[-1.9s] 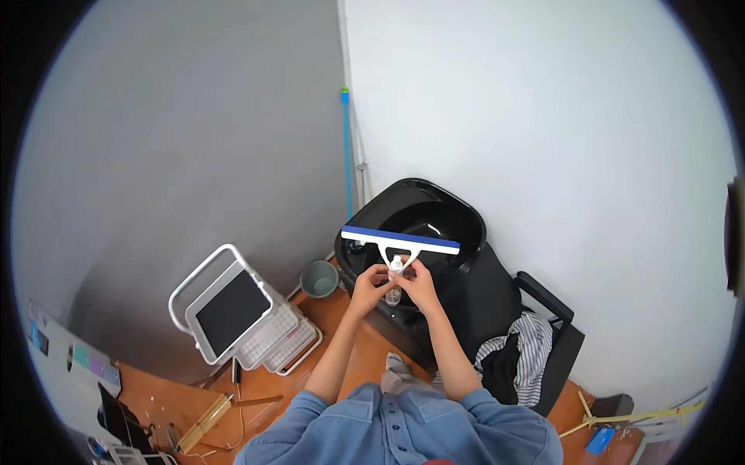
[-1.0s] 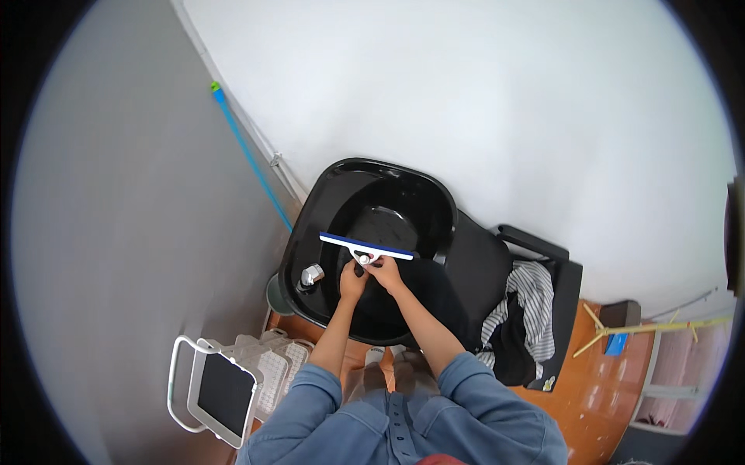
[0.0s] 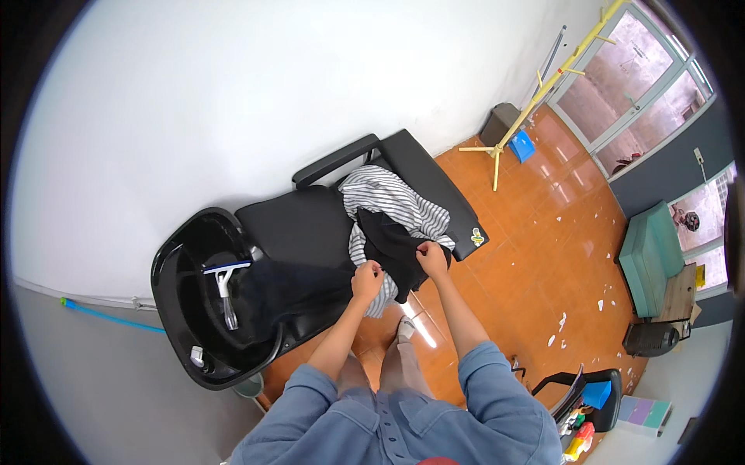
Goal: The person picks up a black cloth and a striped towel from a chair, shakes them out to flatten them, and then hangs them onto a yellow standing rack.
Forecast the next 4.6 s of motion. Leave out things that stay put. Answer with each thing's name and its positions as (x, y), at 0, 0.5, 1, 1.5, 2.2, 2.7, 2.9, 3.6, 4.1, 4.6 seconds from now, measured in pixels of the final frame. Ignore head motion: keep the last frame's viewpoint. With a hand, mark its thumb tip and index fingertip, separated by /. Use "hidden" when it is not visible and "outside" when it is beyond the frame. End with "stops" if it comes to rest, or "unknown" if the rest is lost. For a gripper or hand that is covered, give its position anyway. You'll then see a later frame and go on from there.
black cloth: (405, 260) (407, 260) (455, 237) (576, 224) (611, 199) (625, 208) (629, 208) (640, 207) (626, 228) (633, 232)
left hand: (380, 271)/(377, 268) (403, 257)/(393, 259) (441, 251)/(449, 215) (569, 203)/(567, 196) (626, 175)/(618, 161) (617, 168)/(617, 163) (612, 165)/(610, 160) (602, 140)/(600, 139) (618, 165)/(618, 171) (642, 221)/(646, 231)
right hand: (418, 251)/(421, 248) (426, 248)/(431, 242) (464, 215)/(465, 214) (601, 206)/(613, 201) (620, 222)/(624, 218) (651, 234)/(653, 231) (662, 236)/(660, 233) (681, 262)/(681, 255) (670, 268)/(667, 263) (649, 226)/(649, 226)

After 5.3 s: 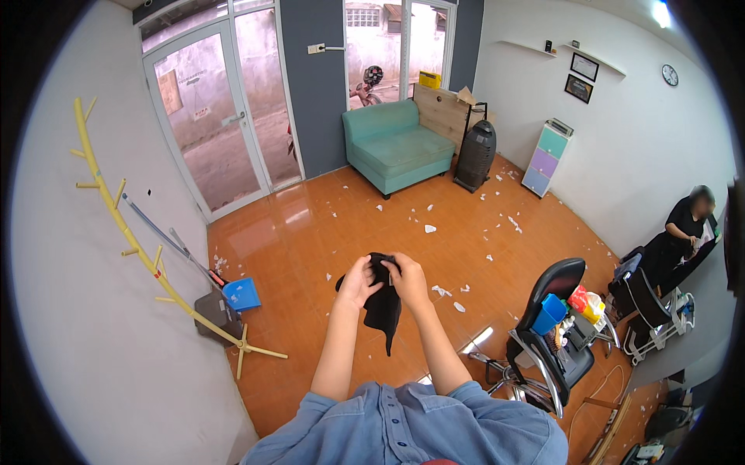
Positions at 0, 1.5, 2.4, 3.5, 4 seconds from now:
black cloth: (382, 296) (374, 250) (342, 258) (349, 257) (334, 259)
left hand: (367, 256)/(377, 260) (309, 251)/(311, 245) (307, 217)/(301, 198) (292, 267)/(298, 274) (269, 249)/(267, 245)
right hand: (385, 263)/(389, 259) (434, 198)/(438, 195) (377, 223)/(389, 202) (367, 213)/(364, 211) (384, 214)/(381, 215)

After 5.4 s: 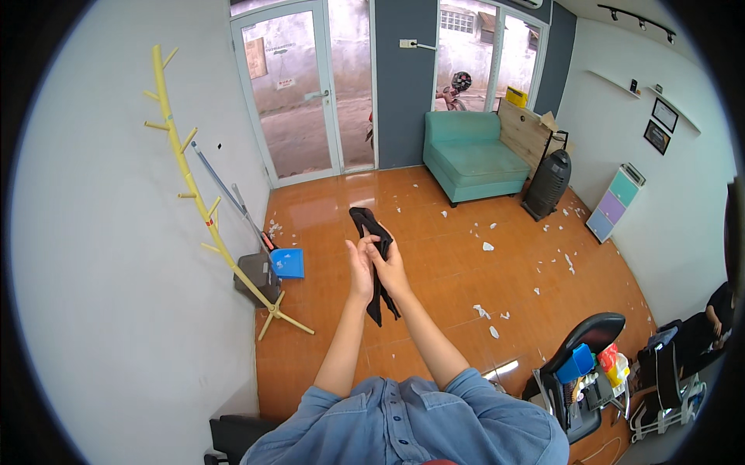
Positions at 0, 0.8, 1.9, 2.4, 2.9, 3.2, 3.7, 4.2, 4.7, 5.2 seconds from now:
black cloth: (376, 258) (383, 268) (280, 211) (280, 188) (247, 176) (221, 197) (215, 229) (224, 248) (226, 237) (220, 225)
left hand: (346, 242)/(379, 241) (344, 251)/(333, 240) (263, 206)/(274, 208) (266, 183)/(274, 185) (254, 200)/(254, 202) (238, 219)/(236, 227) (236, 233)/(234, 244) (235, 254)/(238, 265) (225, 239)/(222, 254) (257, 235)/(253, 240)
right hand: (377, 240)/(377, 227) (390, 242)/(383, 241) (300, 175)/(290, 180) (289, 159)/(281, 164) (249, 145)/(240, 152) (215, 164)/(209, 170) (191, 219)/(190, 226) (203, 240)/(207, 245) (207, 238)/(216, 250) (230, 225)/(230, 229)

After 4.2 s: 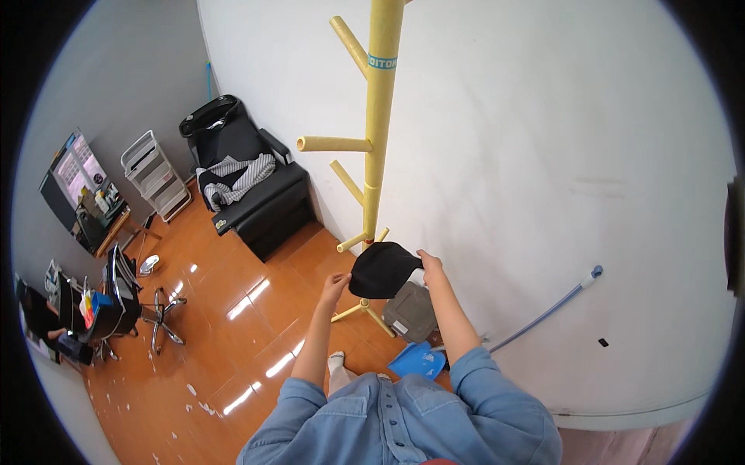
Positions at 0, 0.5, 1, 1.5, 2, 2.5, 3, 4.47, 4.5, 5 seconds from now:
black cloth: (221, 179) (221, 179) (221, 179) (221, 179) (221, 179) (221, 179) (221, 179) (201, 187) (201, 186) (192, 171)
left hand: (349, 274)/(344, 273) (374, 270)/(365, 259) (297, 295)/(301, 288) (186, 321)/(188, 314) (151, 315)/(154, 311) (146, 237)/(150, 235) (169, 206)/(173, 204) (183, 185)/(182, 186) (182, 183)/(181, 185) (161, 159)/(158, 154)
right hand: (417, 248)/(421, 256) (387, 244)/(383, 256) (342, 272)/(341, 270) (228, 285)/(227, 283) (190, 274)/(191, 274) (182, 208)/(183, 210) (204, 182)/(204, 185) (209, 169)/(211, 169) (207, 166)/(210, 166) (219, 141)/(218, 138)

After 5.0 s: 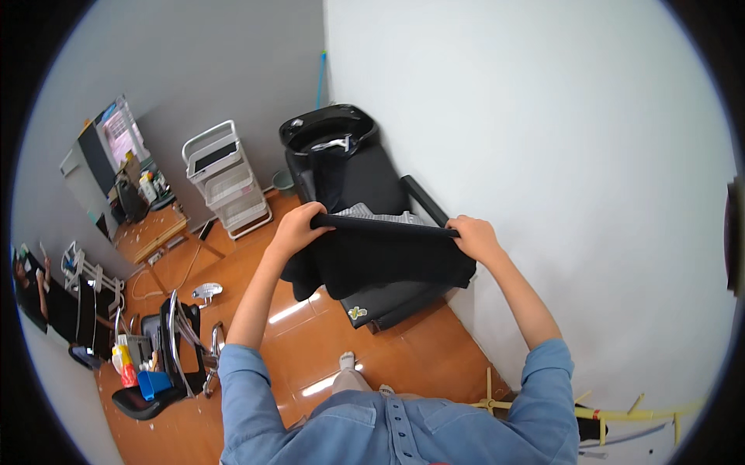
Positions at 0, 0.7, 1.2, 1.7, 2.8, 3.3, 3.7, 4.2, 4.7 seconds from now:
black cloth: (378, 256) (468, 251) (474, 261) (460, 263) (426, 273) (398, 306) (423, 291) (448, 291) (424, 265)
left hand: (331, 227)/(324, 215) (345, 179)/(347, 176) (370, 178)/(375, 185) (419, 220)/(433, 224) (398, 235)/(435, 256) (393, 262)/(408, 270) (399, 286)/(407, 275) (383, 247)/(386, 240) (368, 189)/(382, 197)
right hand: (455, 237)/(452, 230) (594, 279)/(596, 278) (604, 288)/(594, 284) (507, 269)/(508, 257) (415, 280)/(435, 268) (423, 270)/(429, 272) (437, 262)/(439, 256) (520, 274)/(522, 273) (504, 293)/(501, 289)

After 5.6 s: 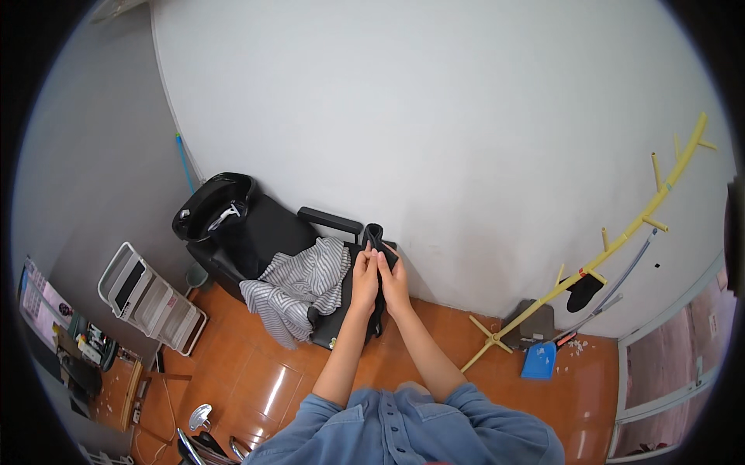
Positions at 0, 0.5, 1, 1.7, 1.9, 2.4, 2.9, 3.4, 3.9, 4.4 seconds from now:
black cloth: (376, 246) (431, 273) (517, 265) (592, 323) (599, 328) (627, 305) (591, 334) (583, 330) (597, 302) (598, 267)
left hand: (372, 251)/(377, 261) (413, 259)/(435, 265) (479, 310)/(476, 314) (537, 353)/(538, 354) (543, 356)/(544, 352) (547, 344)/(558, 350) (538, 320)/(561, 319) (563, 305)/(586, 309) (563, 271)/(578, 275) (575, 249)/(580, 251)
right hand: (383, 253)/(380, 247) (438, 264)/(436, 256) (554, 258)/(549, 249) (630, 317)/(628, 308) (641, 320)/(640, 312) (655, 295)/(652, 286) (636, 337)/(634, 326) (599, 350)/(601, 337) (626, 318)/(624, 305) (623, 266)/(618, 262)

